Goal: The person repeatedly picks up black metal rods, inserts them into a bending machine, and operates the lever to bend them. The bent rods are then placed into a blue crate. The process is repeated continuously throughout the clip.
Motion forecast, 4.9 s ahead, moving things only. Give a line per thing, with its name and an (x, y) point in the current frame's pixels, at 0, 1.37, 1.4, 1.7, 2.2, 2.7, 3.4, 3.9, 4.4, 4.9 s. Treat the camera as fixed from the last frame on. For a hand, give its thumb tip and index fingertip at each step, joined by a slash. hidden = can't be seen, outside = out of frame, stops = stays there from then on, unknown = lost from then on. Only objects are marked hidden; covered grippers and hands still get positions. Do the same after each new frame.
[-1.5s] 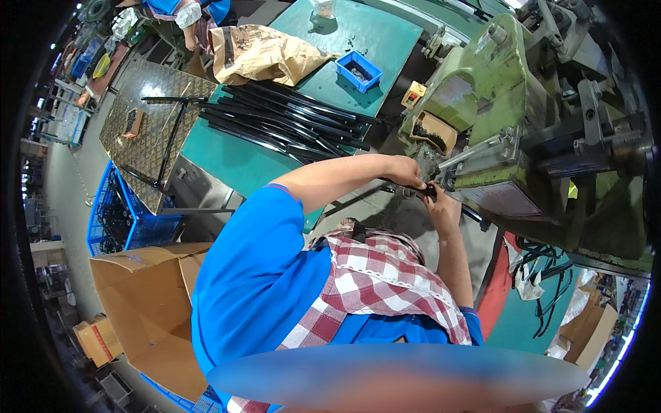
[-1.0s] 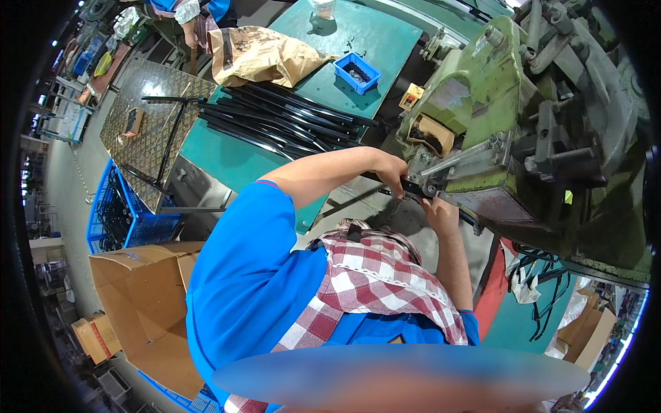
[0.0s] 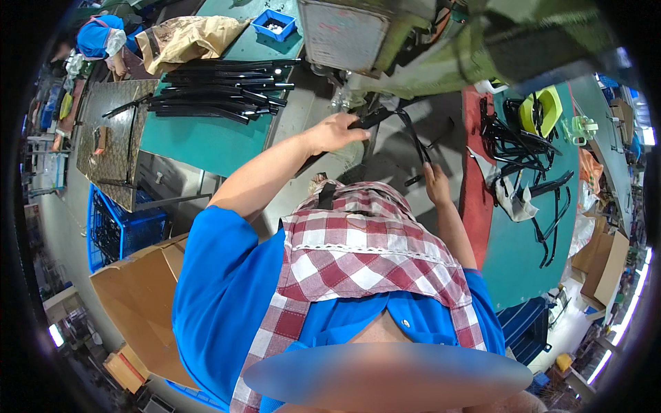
black metal frame with attached tube: (403, 119) (416, 177) (418, 179) (439, 185) (426, 199) (395, 167) (407, 152) (391, 169) (391, 149) (386, 141)
left hand: (366, 135)/(357, 135) (364, 89)/(359, 81) (367, 82)/(364, 74) (393, 62)/(392, 64) (384, 73)/(384, 74) (384, 72)/(381, 72) (375, 68)/(374, 70) (373, 120)/(369, 117) (380, 117)/(375, 110) (374, 126)/(366, 133)
right hand: (423, 168)/(424, 168) (479, 190)/(476, 199) (480, 194)/(478, 205) (478, 253)/(475, 242) (444, 224)/(445, 217) (409, 196)/(409, 190) (402, 188)/(398, 181) (400, 176)/(402, 169) (395, 163)/(408, 164) (397, 147)/(399, 135)

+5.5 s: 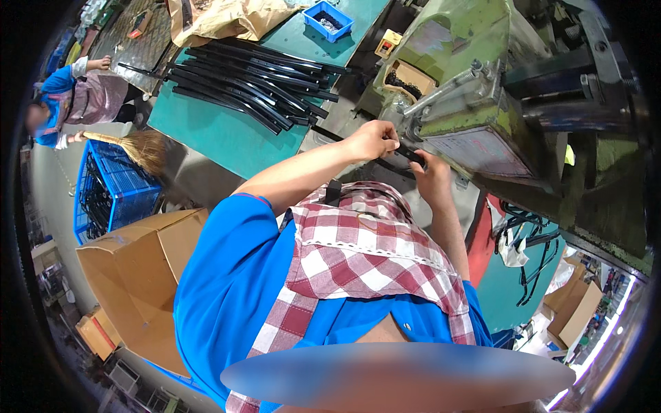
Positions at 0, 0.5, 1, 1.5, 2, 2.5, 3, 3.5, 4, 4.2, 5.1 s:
black metal frame with attached tube: (407, 155) (410, 152) (398, 164) (401, 162) (426, 156) (410, 164) (400, 151) (395, 159) (387, 154) (394, 154) (390, 160)
curved black metal tube: hidden hidden (247, 105) (262, 109) (357, 138) (384, 136) (384, 126) (366, 125) (362, 120) (372, 128) (373, 129)
left hand: (399, 145)/(394, 146) (397, 141)/(399, 140) (292, 127)/(294, 118) (290, 122)/(293, 118) (367, 155)/(368, 142) (395, 150)/(384, 142) (393, 134)/(399, 130) (385, 135)/(373, 129) (411, 96)/(409, 95) (422, 89)/(420, 89) (420, 91)/(419, 91)
right hand: (414, 164)/(417, 153) (416, 158)/(423, 150) (423, 161)/(429, 156) (402, 178)/(405, 172) (416, 183)/(424, 171) (456, 183)/(468, 171) (442, 167)/(451, 160) (416, 161)/(430, 150) (407, 161)/(411, 142) (409, 169)/(413, 151) (422, 173)/(424, 156)

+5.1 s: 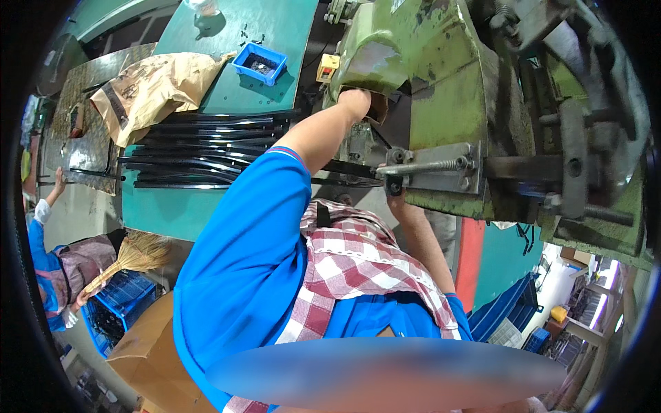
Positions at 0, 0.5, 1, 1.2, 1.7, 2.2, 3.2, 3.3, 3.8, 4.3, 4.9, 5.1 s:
black metal frame with attached tube: (356, 184) (352, 192) (354, 184) (354, 189) (354, 191) (351, 176) (349, 176) (350, 176) (349, 179) (367, 167) (358, 172) (361, 172)
curved black metal tube: (330, 165) (317, 190) (322, 175) (320, 182) (306, 168) (312, 170) (314, 167) (317, 168) (317, 169) (313, 164) (315, 173) (320, 172)
left hand: (362, 103)/(361, 102) (363, 109)/(361, 107) (363, 167)/(360, 163) (364, 165)/(360, 160) (363, 172)/(356, 160) (369, 166)/(363, 160) (369, 165)/(365, 160) (371, 165)/(367, 158) (365, 167)/(365, 159) (364, 173)/(349, 164) (368, 170)/(354, 170) (371, 171)/(354, 172)
right hand: (389, 184)/(386, 169) (391, 194)/(384, 177) (391, 185)/(392, 168) (392, 184)/(389, 168) (370, 171)/(372, 156) (375, 168)/(374, 162) (373, 173)/(383, 153) (374, 175)/(386, 151) (373, 170)/(379, 158) (369, 174)/(375, 159) (381, 175)/(382, 159) (387, 174)/(389, 159)

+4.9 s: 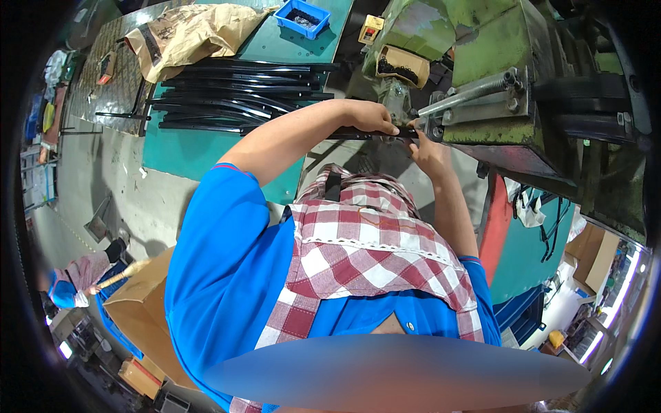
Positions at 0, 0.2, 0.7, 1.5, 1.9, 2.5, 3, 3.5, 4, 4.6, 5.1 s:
black metal frame with attached tube: (387, 136) (391, 137) (387, 138) (425, 162) (438, 225) (442, 290) (391, 377) (437, 297) hidden hidden hidden
curved black metal tube: (343, 132) (348, 132) (346, 134) (402, 183) (400, 196) (432, 272) (459, 356) (446, 287) hidden hidden hidden
bent black metal frame: (544, 236) (544, 236) (544, 236) (544, 236) (544, 236) (544, 236) (544, 236) (544, 236) (544, 236) (533, 231) (503, 248)
dirty white rag: (528, 210) (528, 210) (528, 210) (528, 210) (528, 210) (528, 210) (528, 210) (528, 210) (528, 210) (528, 210) (496, 205)
left hand: (398, 134)/(383, 133) (401, 136)/(384, 135) (396, 153)/(379, 134) (385, 189)/(376, 185) (387, 196)/(376, 183) (467, 235)/(450, 225) (450, 248)/(435, 235) (404, 181)/(410, 190) (382, 178)/(383, 180) (390, 176)/(389, 175) (367, 179)/(368, 179)
right hand: (411, 144)/(415, 127) (417, 143)/(422, 128) (419, 146)/(430, 126) (429, 189)/(433, 179) (427, 222)/(445, 218) (427, 330)/(437, 353) outside (468, 296)/(469, 305) (483, 231)/(488, 237) (512, 219)/(517, 212) (483, 235)/(490, 227)

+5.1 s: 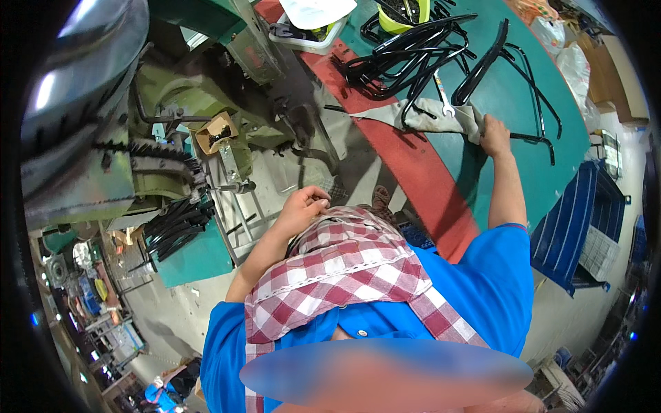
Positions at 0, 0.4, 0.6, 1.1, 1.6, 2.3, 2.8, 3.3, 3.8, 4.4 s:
bent black metal frame: (506, 135) (515, 160) (520, 183) (523, 138) (289, 209) (281, 241) (280, 235) (269, 240) (288, 213) (283, 237)
dirty white rag: (444, 118) (469, 118) (481, 127) (446, 151) stops
left hand: (324, 199)/(326, 196) (320, 192)/(323, 189) (328, 189)/(330, 187) (312, 181)/(313, 178) (289, 161)/(286, 159) (292, 152)/(292, 150) (269, 127)/(267, 122) (303, 120)/(304, 116) (287, 93)/(288, 93) (293, 126)/(292, 119)
right hand: (487, 131)/(487, 117) (502, 139)/(507, 116) (504, 148)/(513, 129) (542, 83)/(552, 78) (374, 154)/(376, 147) (350, 195)/(356, 190) (353, 190)/(358, 183) (347, 197)/(349, 184) (367, 190)/(368, 179) (347, 191)/(345, 180)

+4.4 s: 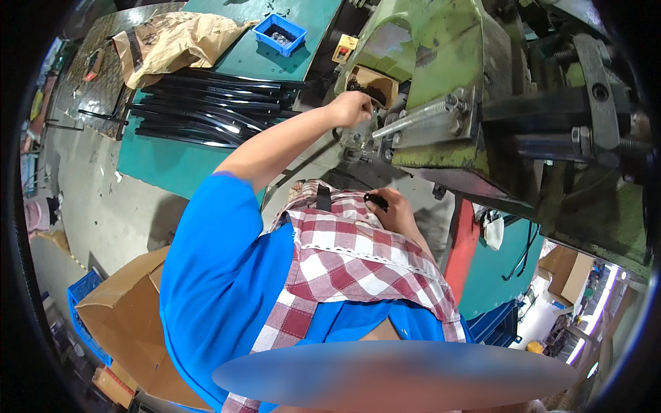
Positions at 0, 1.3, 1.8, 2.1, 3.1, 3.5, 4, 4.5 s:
bent black metal frame: (375, 199) (382, 156) (384, 152) (374, 162) (392, 150) (395, 151) (359, 158) (352, 159)
curved black metal tube: (191, 139) (191, 139) (191, 139) (214, 133) (326, 163) (371, 160) (378, 149) (375, 153)
left hand: (364, 117)/(367, 111) (371, 146)/(368, 144) (361, 153)/(353, 141) (244, 140)/(247, 131) (335, 175)/(341, 164) (360, 166)/(358, 158) (360, 146)/(358, 136) (365, 141)/(367, 133)
right hand: (370, 203)/(374, 193) (375, 156)/(377, 148) (384, 152)/(388, 154) (399, 160)/(404, 158) (390, 182)/(395, 167) (422, 189)/(426, 177) (423, 181)/(436, 167) (429, 176)/(440, 162)

